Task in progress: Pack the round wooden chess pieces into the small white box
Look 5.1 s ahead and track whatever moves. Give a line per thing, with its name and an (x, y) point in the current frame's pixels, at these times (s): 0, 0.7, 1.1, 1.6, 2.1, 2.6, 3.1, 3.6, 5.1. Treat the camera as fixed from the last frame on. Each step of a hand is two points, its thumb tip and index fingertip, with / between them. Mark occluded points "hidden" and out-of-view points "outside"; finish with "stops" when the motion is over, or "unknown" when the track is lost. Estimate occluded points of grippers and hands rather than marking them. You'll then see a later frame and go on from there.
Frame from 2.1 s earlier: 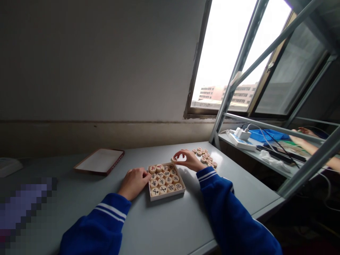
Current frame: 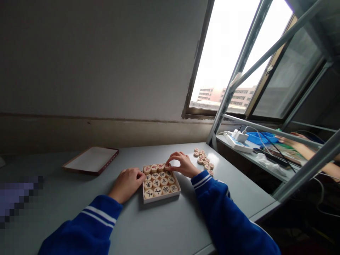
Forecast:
round wooden chess piece: hidden (194, 156) (186, 161) (153, 171) (148, 176) stops
round wooden chess piece: hidden hidden hidden hidden hidden (197, 155) (183, 160) (158, 174) (155, 175)
right hand: (167, 169)/(167, 164) (195, 159)/(193, 155) (186, 160)/(187, 160) (156, 174)/(154, 168) (160, 166)/(159, 164) (197, 159)/(196, 154) (182, 161)/(182, 156) (160, 177)/(159, 170) (195, 163)/(194, 163)

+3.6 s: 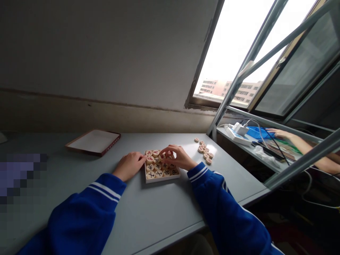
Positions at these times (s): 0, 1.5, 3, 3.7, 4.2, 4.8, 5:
round wooden chess piece: hidden (195, 150) (164, 157) stops
round wooden chess piece: hidden hidden (198, 148) (172, 156) (171, 157) (164, 144) (164, 144)
right hand: (161, 161)/(160, 154) (195, 151)/(193, 151) (198, 149)/(198, 150) (171, 159)/(171, 154) (171, 157)/(173, 154) (194, 142)/(194, 138) (192, 141)/(191, 141)

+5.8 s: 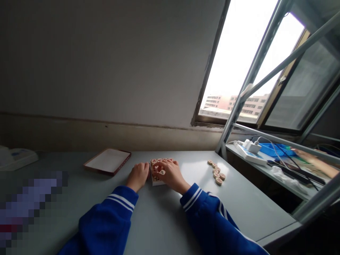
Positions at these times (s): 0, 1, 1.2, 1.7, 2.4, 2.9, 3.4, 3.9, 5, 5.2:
round wooden chess piece: (210, 162) (205, 161) (194, 160) (163, 169) stops
round wooden chess piece: hidden hidden hidden (211, 167) (206, 166) (204, 166) (173, 170) (170, 171) stops
left hand: (147, 167)/(148, 173) (154, 168)/(152, 175) (153, 167)/(151, 176) (154, 168)/(152, 178) (159, 172)/(150, 180) (155, 174)/(151, 179) stops
right hand: (153, 172)/(154, 169) (205, 162)/(201, 159) (195, 160)/(191, 158) (163, 172)/(161, 167) (191, 161)/(190, 157) (203, 165)/(201, 162) (170, 172)/(169, 166) (172, 173)/(169, 166) (194, 166)/(193, 165) (189, 164)/(188, 162)

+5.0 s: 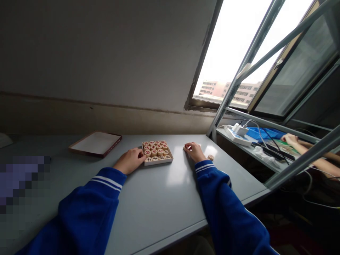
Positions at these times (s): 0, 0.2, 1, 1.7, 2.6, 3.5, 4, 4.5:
round wooden chess piece: (188, 148) (182, 145) (167, 151) stops
round wooden chess piece: hidden hidden (196, 153) (182, 151) (178, 153) stops
right hand: (185, 147)/(184, 147) (180, 145)/(180, 143) (169, 150)/(168, 145) (182, 153)/(180, 151) (178, 155)/(174, 152) stops

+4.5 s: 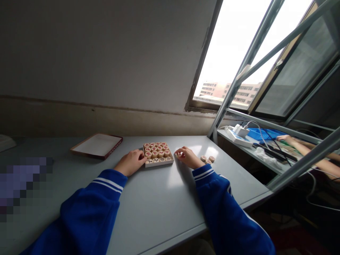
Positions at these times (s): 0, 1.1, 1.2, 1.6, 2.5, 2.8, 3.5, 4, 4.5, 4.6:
round wooden chess piece: (178, 154) (179, 154) (179, 154) (179, 154) (152, 158) (150, 158) stops
round wooden chess piece: (203, 159) (203, 159) (203, 159) (203, 159) (203, 159) (203, 159) (203, 159) (195, 156) (188, 154) (181, 154)
right hand: (179, 156)/(174, 154) (178, 156)/(175, 154) (178, 156)/(174, 154) (179, 156)/(174, 154) (151, 161)/(149, 156) (152, 161)/(149, 156) (155, 161)/(151, 159) (193, 150)/(194, 147) (187, 154)/(185, 154) (180, 154)/(178, 153)

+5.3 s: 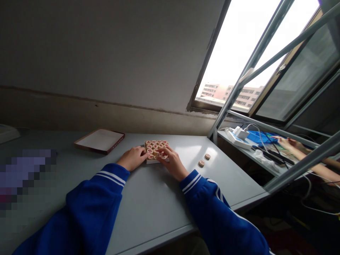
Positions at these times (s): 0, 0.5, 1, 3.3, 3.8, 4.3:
left hand: (149, 152)/(145, 157) (149, 152)/(144, 158) (77, 152)/(77, 149) unknown
right hand: (157, 157)/(156, 152) (180, 151)/(178, 149) (188, 161)/(187, 160) unknown

